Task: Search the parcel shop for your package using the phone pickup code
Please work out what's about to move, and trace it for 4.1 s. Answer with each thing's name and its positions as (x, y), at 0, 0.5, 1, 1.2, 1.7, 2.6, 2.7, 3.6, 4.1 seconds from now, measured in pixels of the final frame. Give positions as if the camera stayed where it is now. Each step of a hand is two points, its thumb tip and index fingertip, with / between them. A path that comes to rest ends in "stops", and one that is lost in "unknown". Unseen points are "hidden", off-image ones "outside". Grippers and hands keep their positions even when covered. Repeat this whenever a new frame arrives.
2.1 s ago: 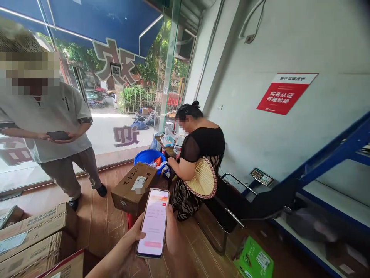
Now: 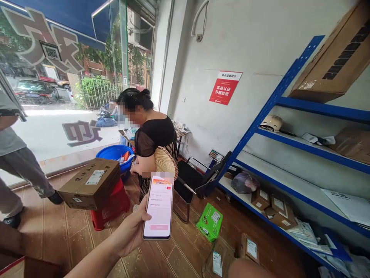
smartphone with lit screen: (159, 206) (156, 209) (158, 220) (159, 225) (157, 230) (158, 226) (158, 225) (155, 220) (155, 219)
left hand: (152, 218)/(154, 190) (155, 215)/(154, 193) (147, 232)/(158, 200) (150, 242)/(160, 204) unknown

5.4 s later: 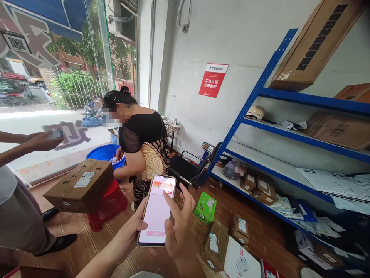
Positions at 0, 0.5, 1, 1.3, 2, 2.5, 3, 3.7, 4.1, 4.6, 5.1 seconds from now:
smartphone with lit screen: (157, 210) (158, 211) (159, 212) (159, 213) (159, 211) (155, 208) (157, 209) (153, 207) stops
left hand: (149, 223)/(155, 191) (149, 228)/(155, 192) (152, 228)/(155, 193) (156, 219)/(156, 195) (148, 243)/(154, 195) (144, 236)/(149, 193) (146, 237)/(150, 191) (143, 230)/(146, 190) (143, 229)/(145, 189) (144, 226)/(147, 190) (143, 225)/(144, 189)
right hand: (168, 221)/(166, 191) (168, 219)/(168, 190) (163, 225)/(161, 200) (163, 231)/(162, 199) (171, 194)/(161, 194) (169, 202)/(161, 199) (168, 198)/(158, 201) (166, 236)/(163, 211) (169, 227)/(165, 201) (169, 220)/(172, 191) (156, 198)/(154, 193)

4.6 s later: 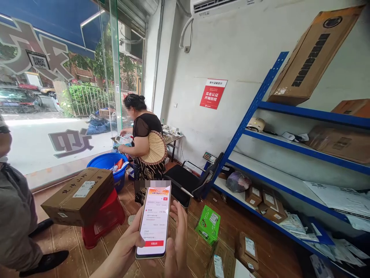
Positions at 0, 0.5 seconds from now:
right hand: (172, 237)/(175, 205) (159, 212)/(157, 206)

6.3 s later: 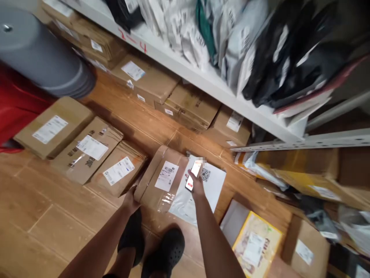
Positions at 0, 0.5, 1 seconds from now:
smartphone with lit screen: (194, 175) (192, 155) (199, 148)
taped brown cardboard box with white label: (161, 179) (166, 168) (170, 164)
left hand: (138, 184)/(143, 184) (141, 175)/(147, 174) (148, 177)/(150, 170)
right hand: (187, 171)/(191, 171) (184, 156)/(189, 151) (193, 147)/(196, 144)

